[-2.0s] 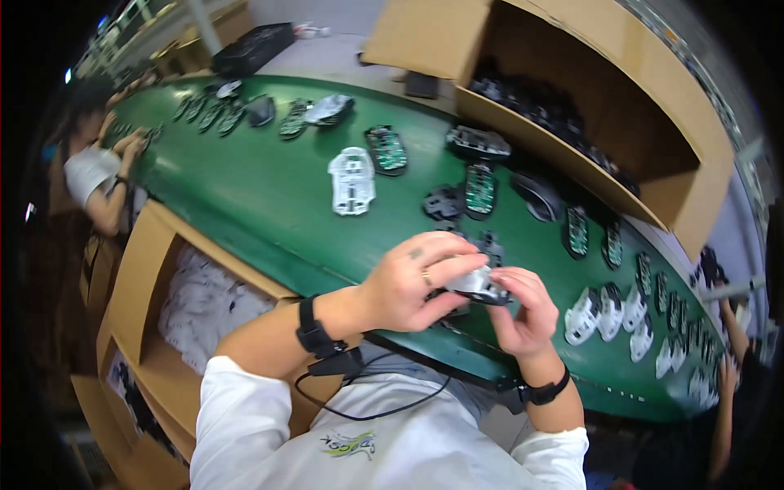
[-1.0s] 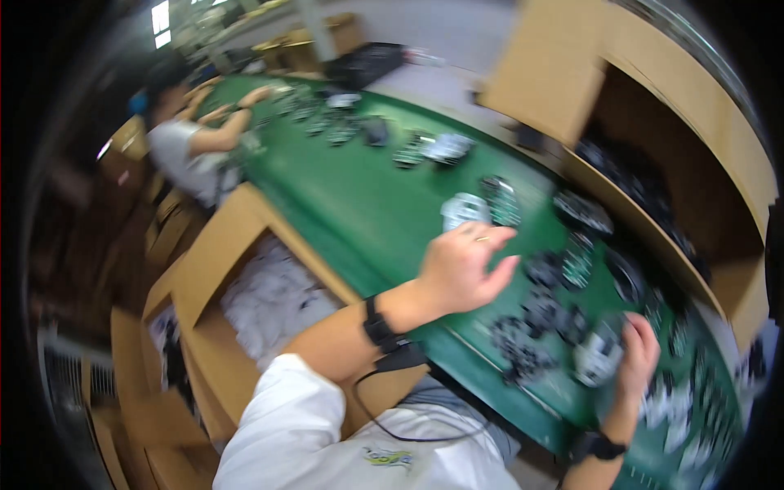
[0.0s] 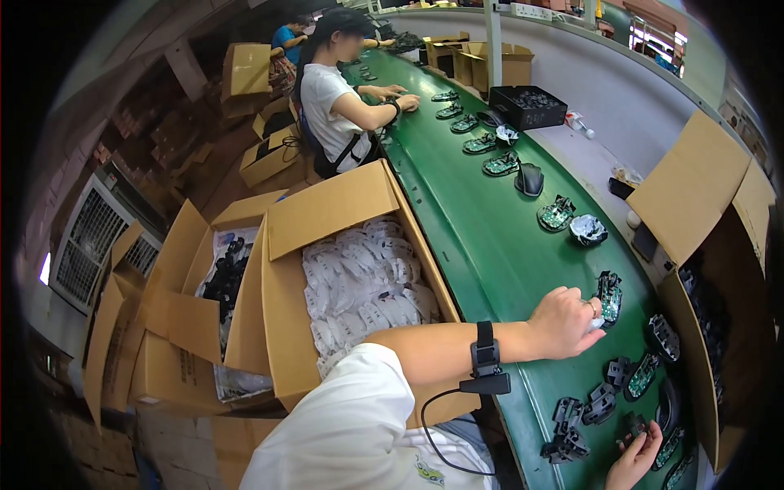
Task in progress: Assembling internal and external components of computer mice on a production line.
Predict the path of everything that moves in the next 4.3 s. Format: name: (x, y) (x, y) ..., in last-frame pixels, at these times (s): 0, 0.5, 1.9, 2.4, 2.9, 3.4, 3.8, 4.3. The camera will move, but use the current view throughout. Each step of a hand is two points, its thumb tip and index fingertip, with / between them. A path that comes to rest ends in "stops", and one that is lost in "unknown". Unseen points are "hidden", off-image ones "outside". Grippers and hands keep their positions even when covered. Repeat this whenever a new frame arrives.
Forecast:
white mouse shell frame: (594, 318) (581, 364) (573, 425) (560, 428) (559, 404) (556, 396) (566, 367) (565, 379)
black plastic button insert: (632, 429) (622, 426) (582, 442) (572, 440) (568, 425) (565, 417) (579, 358) (575, 374)
left hand: (600, 334)/(592, 314) (570, 381)/(580, 353) (562, 455)/(613, 387) (553, 452)/(600, 393) (564, 413)/(576, 398) (571, 405)/(560, 397) (583, 338)/(573, 353) (581, 360)/(566, 365)
right hand: (642, 435)/(647, 422) (612, 429)/(640, 417) (553, 442)/(596, 402) (538, 442)/(567, 418) (552, 428)/(573, 411) (555, 421)/(569, 409) (657, 409)/(687, 396) (682, 429)/(680, 399)

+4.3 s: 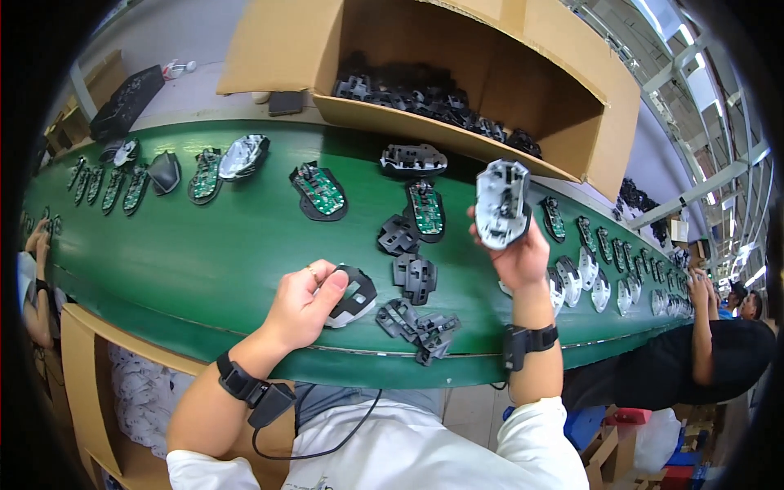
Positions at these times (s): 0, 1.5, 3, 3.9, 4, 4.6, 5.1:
white mouse shell frame: (352, 303) (333, 315) (309, 313) (309, 307) (294, 303) (303, 303) (303, 303)
black plastic button insert: (355, 288) (337, 297) (314, 289) (307, 294) (290, 274) (283, 269) (283, 269)
black and white mouse top shell: (502, 205) (478, 206) (468, 219) (464, 222) (467, 222) (361, 260) (299, 303)
left hand: (343, 275)/(339, 288) (323, 283)/(327, 275) (290, 266)/(310, 274) (283, 294)/(290, 276) (274, 277)/(276, 254) (334, 351)/(297, 227) (314, 352)/(293, 244)
right hand: (525, 207)/(491, 188) (467, 225)/(495, 206) (464, 227)/(470, 213) (476, 216)/(485, 200) (478, 216)/(490, 198) (381, 305)/(400, 245) (366, 316)/(375, 256)

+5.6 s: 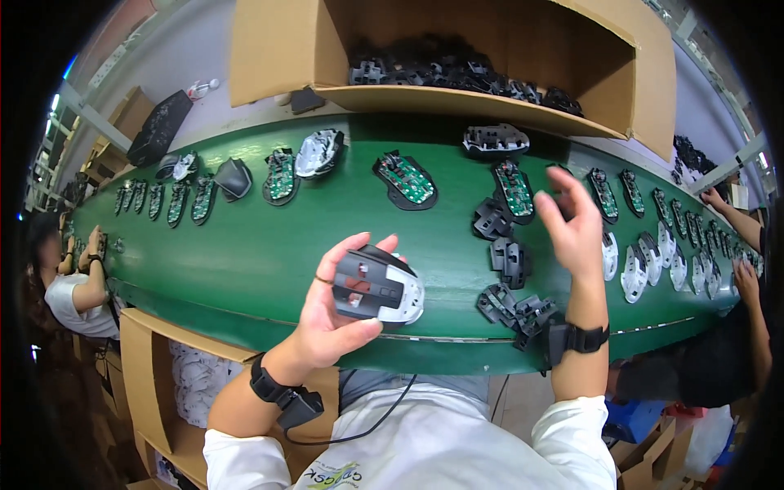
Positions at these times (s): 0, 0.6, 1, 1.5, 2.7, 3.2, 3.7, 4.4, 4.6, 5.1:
black and white mouse top shell: (377, 287) (542, 161) (543, 178) hidden (550, 184) stops
black and white mouse top shell: (495, 141) (500, 143) (494, 149) (469, 139) (468, 159) stops
black and white mouse top shell: (320, 153) (320, 153) (320, 153) (320, 153) (320, 153) (396, 161) (459, 181) (370, 138) (367, 146) (348, 152)
black mouse palm cover: (559, 175) (577, 183) (588, 188) (588, 188) (579, 181) (587, 193) stops
left hand: (378, 324)/(365, 229) (485, 153)/(484, 140) (469, 169)/(471, 159) (446, 166)/(450, 157) (433, 174)/(429, 162) (379, 159)/(388, 162) (444, 202)/(444, 190) (349, 140)/(360, 143) (350, 143)/(357, 143) (251, 164)/(247, 130)
right hand: (538, 206)/(550, 175) (544, 177)/(553, 174) (529, 186)/(559, 165) (522, 189)/(545, 157) (585, 196)/(589, 171) (494, 197)/(494, 171) (464, 212)/(480, 164) (571, 178)/(587, 171) (571, 177)/(581, 170) (573, 175)/(578, 165)

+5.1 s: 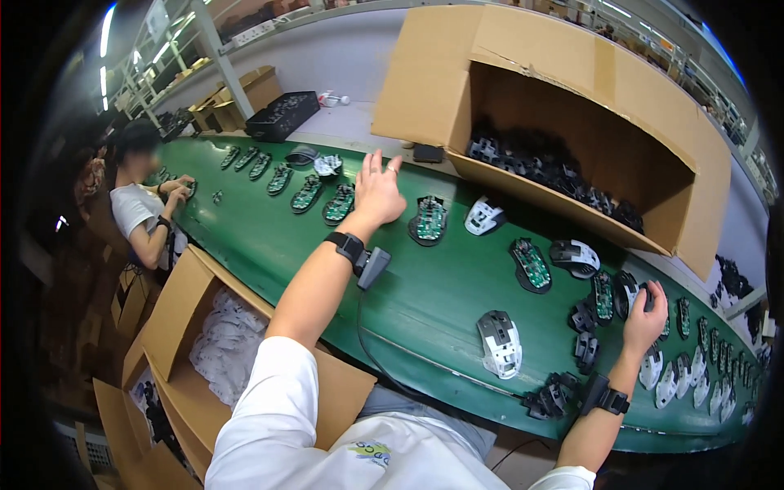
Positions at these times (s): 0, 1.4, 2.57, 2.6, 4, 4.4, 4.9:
black mouse top shell: hidden (507, 303) (440, 194) (446, 196) (436, 198) stops
black and white mouse top shell: (327, 164) (327, 164) (327, 164) (327, 164) (538, 249) (510, 244) (444, 214)
black mouse palm cover: hidden hidden hidden hidden hidden (569, 239) (660, 296)
left hand: (394, 190)/(401, 159) (498, 331)/(545, 237) (441, 203)/(426, 179) (441, 200)/(428, 179) (518, 274)/(513, 272) (489, 262)/(487, 259) (425, 214)/(424, 217)
right hand: (645, 292)/(651, 285) (519, 325)/(538, 293) (641, 295)/(643, 293) (644, 296)/(645, 294) (536, 281)/(544, 248) (546, 272)/(557, 251) (646, 301)/(671, 303)

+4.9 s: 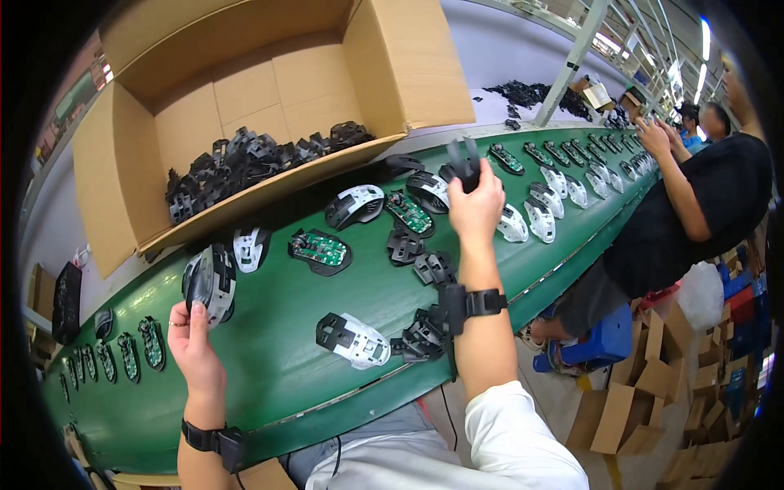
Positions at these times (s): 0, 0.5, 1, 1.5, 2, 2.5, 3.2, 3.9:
black mouse top shell: (193, 278) (193, 278) (193, 278) (202, 266) (211, 244) (206, 254) stops
black and white mouse top shell: (211, 284) (146, 289) (173, 276) (168, 287) stops
black mouse palm cover: (463, 163) (459, 175) (464, 172) (456, 182) stops
pile of black plastic inserts: (423, 334) (423, 334) (423, 334) (423, 334) (423, 334) (423, 334) (405, 329) (373, 339)
black plastic button insert: (404, 246) (404, 246) (404, 246) (404, 246) (404, 246) (404, 246) (392, 259) hidden
left hand: (194, 304)/(196, 306) (128, 304)/(137, 301) (162, 285)/(166, 285) (215, 267)/(196, 251) (215, 246)/(200, 240) (339, 335)/(325, 274) (408, 312)/(395, 267) (364, 373)/(357, 317)
right hand: (451, 180)/(479, 160) (457, 191)/(469, 174) (456, 176)/(468, 165) (458, 179)/(463, 168) (425, 320)/(429, 250) (392, 322)/(390, 269) (420, 338)/(414, 292) (391, 358)/(361, 309)

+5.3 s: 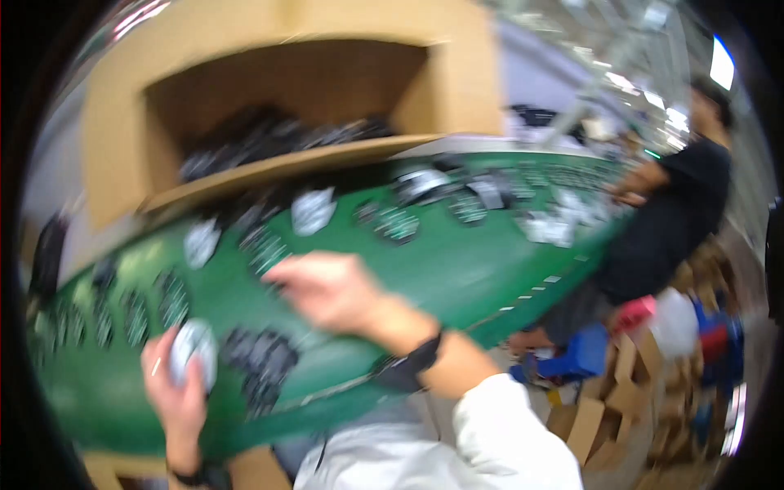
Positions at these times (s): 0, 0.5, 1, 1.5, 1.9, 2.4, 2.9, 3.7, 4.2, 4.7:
white mouse shell frame: (194, 353) (202, 352) (190, 362) (204, 366) (210, 365) (199, 372) (202, 372) (195, 379) (209, 368) (203, 371)
black plastic button insert: hidden (318, 287) (304, 297) (246, 359) (250, 358) (239, 361) (237, 362) (226, 363) (234, 355) (229, 345)
left hand: (195, 364)/(173, 334) (216, 363)/(186, 324) (205, 372)/(183, 354) (218, 384)/(192, 343) (216, 389)/(191, 346) (208, 396)/(179, 353) (208, 395)/(183, 352) (206, 402)/(175, 359) (218, 397)/(188, 352) (188, 386)/(182, 348)
right hand: (296, 294)/(279, 278) (332, 312)/(296, 287) (311, 323)/(305, 279) (254, 389)/(231, 326) (249, 386)/(232, 322) (245, 391)/(223, 326) (243, 389)/(223, 325) (236, 394)/(212, 334) (241, 386)/(218, 328) (239, 379)/(221, 316)

